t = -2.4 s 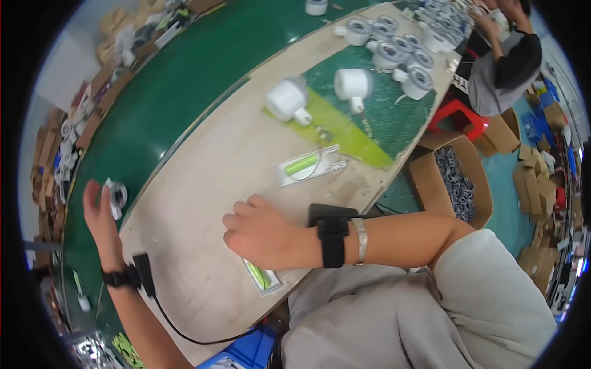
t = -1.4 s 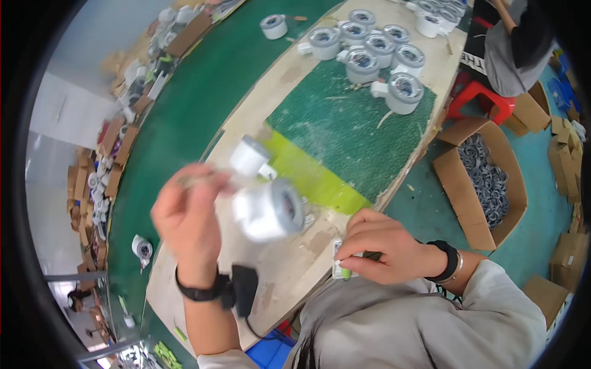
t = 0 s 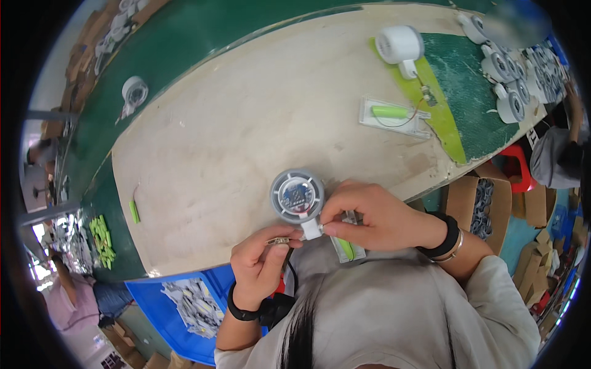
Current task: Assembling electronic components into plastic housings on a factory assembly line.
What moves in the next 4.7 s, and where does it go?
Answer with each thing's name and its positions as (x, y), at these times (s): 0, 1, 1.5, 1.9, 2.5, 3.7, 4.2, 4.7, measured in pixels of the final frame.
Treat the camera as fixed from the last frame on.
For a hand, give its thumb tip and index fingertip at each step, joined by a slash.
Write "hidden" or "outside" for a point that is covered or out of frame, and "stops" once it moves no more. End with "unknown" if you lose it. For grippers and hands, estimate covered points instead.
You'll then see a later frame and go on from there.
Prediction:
white plastic plate with green battery: (347, 245) (473, 208) (474, 179) (458, 203) (395, 238) hidden hidden hidden
white and gray round fan housing: (297, 196) (382, 57) stops
white and gray round fan housing: outside outside outside (267, 47) (236, 139) (250, 172) (252, 175) (253, 176)
left hand: (290, 243)/(288, 230) outside outside (236, 84)/(270, 27) (268, 209)/(285, 187) (263, 227)/(262, 208) (263, 229)/(257, 208) (264, 231)/(260, 212)
right hand: (331, 233)/(328, 225) (469, 196)/(463, 192) (474, 179)/(471, 170) (457, 206)/(459, 196) (403, 231)/(402, 223) (285, 220)/(286, 218) (287, 220)/(285, 220) (293, 222)/(283, 222)

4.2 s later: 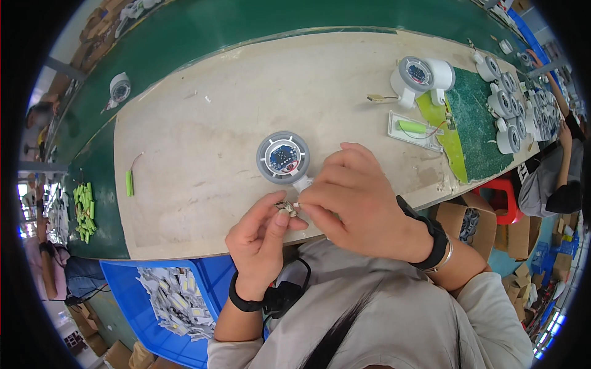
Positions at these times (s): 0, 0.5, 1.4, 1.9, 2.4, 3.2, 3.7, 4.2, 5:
white plastic plate with green battery: hidden hidden hidden (315, 237) (313, 245) (332, 270) hidden hidden hidden
white and gray round fan housing: (283, 158) (284, 159) (283, 161) (284, 164) (284, 165) (363, 362) hidden hidden hidden
left hand: (284, 214)/(281, 192) (285, 217)/(284, 197) (288, 221)/(291, 211) (289, 220)/(289, 209) (283, 225)/(285, 213) (332, 319)/(346, 302) outside/(353, 356) outside/(362, 358) (342, 367)/(361, 353)
right hand: (316, 206)/(315, 205) (319, 210)/(312, 207) (318, 223)/(321, 216) (315, 226)/(312, 218) (318, 232)/(307, 214) (389, 362)/(482, 340) unknown

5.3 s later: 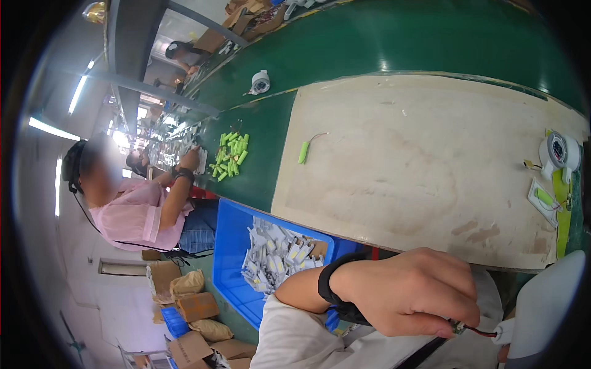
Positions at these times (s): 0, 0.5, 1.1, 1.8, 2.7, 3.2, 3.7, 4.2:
white plastic plate with green battery: hidden (439, 266) (407, 50) (383, 37) stops
white and gray round fan housing: (546, 296) (542, 221) (427, 28) (372, 15) stops
green battery with wire lead: (303, 152) (303, 152) (303, 152) (303, 152) (344, 164) (501, 254) (501, 262) (480, 247)
left hand: (443, 338)/(464, 326) (459, 277)/(476, 262) (409, 18)/(414, 23) (183, 206)/(187, 201) (347, 168)/(349, 159) (489, 262)/(499, 248) (259, 203)/(263, 196) (322, 260)/(308, 243)

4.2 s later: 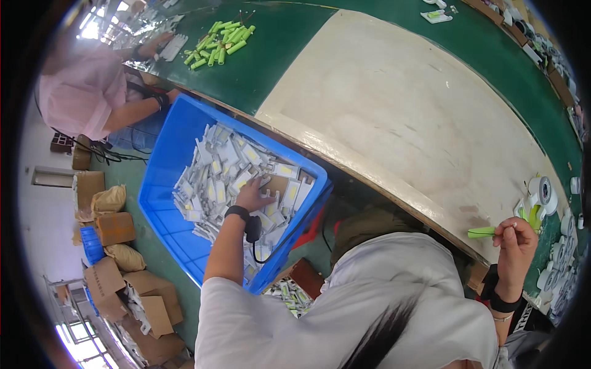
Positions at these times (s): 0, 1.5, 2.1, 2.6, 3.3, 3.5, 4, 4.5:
green battery with wire lead: (481, 232) (495, 200) (495, 200) (495, 200) (495, 200) (495, 200) (495, 200) (493, 194)
white plastic cover plate: hidden (472, 177) (470, 164) (468, 172) (480, 175) stops
yellow adhesive backing strip: hidden (462, 176) (488, 232) (502, 281) hidden hidden hidden hidden
left hand: (272, 199)/(260, 176) (446, 193)/(449, 169) (433, 200)/(443, 193) (437, 191)/(443, 185) (435, 178)/(445, 156) (428, 190)/(441, 170) (444, 207)/(457, 192) (442, 212)/(453, 197)
right hand: (507, 230)/(504, 225) (483, 222)/(485, 218) (447, 197)/(449, 197) (505, 280)/(504, 279) (501, 298)/(504, 294) (502, 299)/(504, 297) (520, 270)/(523, 255) (486, 197)/(495, 200)

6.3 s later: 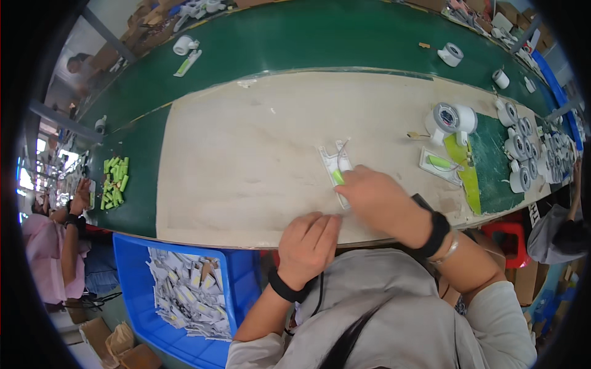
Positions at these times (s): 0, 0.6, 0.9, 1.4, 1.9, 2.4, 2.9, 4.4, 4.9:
white and gray round fan housing: (451, 54) (451, 54) (451, 54) (451, 54) (451, 54) (451, 54) (451, 54) (451, 54) (366, 60)
green battery with wire lead: (338, 178) (341, 183) hidden hidden hidden hidden hidden hidden (416, 228)
white plastic cover plate: (336, 172) (340, 179) (372, 199) (393, 223) (385, 224) (389, 231) (385, 227) (411, 231) (406, 229)
left hand: (330, 227)/(333, 216) (331, 231)/(334, 220) (343, 230)/(340, 216) (383, 240)/(372, 190) (392, 239)/(378, 190) (396, 243)/(381, 192) (396, 239)/(387, 197) (372, 37)/(373, 24) (353, 60)/(350, 58)
right hand: (349, 192)/(351, 186) (344, 152)/(343, 151) (406, 182)/(404, 182) (412, 203)/(411, 200) (409, 218)/(410, 214) (414, 226)/(413, 220) (411, 224)/(409, 216) (426, 222)/(414, 215) (427, 217)/(422, 216)

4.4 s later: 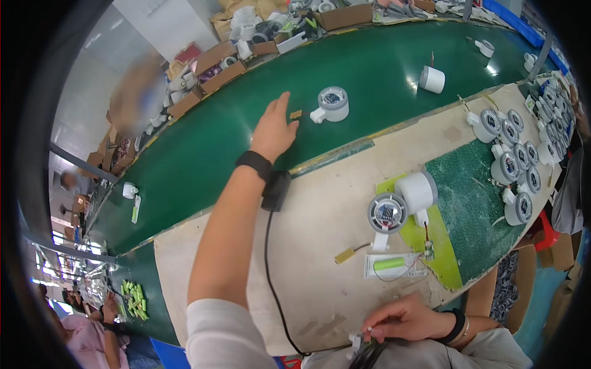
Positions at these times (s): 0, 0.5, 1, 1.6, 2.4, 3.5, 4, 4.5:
white and gray round fan housing: (332, 103) (267, 156) (233, 292) (255, 308) (257, 322) (248, 325) (260, 323) (278, 339)
green battery with wire lead: hidden (372, 331) hidden hidden (310, 328) (279, 356) (279, 356) hidden
white plastic cover plate: (356, 345) (372, 327) (366, 301) (304, 308) (308, 313) (318, 328) stops
left hand: (295, 118)/(290, 101) (276, 169)/(273, 167) (279, 315)/(275, 305) (277, 333)/(277, 326) (284, 338)/(282, 332) (293, 345)/(297, 345) (269, 337)/(270, 315) (297, 358)/(300, 341)
right hand: (374, 333)/(360, 328) (383, 320)/(381, 317) (358, 308)/(361, 300) (287, 336)/(286, 332) (293, 340)/(289, 337) (268, 320)/(254, 292) (287, 326)/(277, 291) (303, 347)/(289, 320)

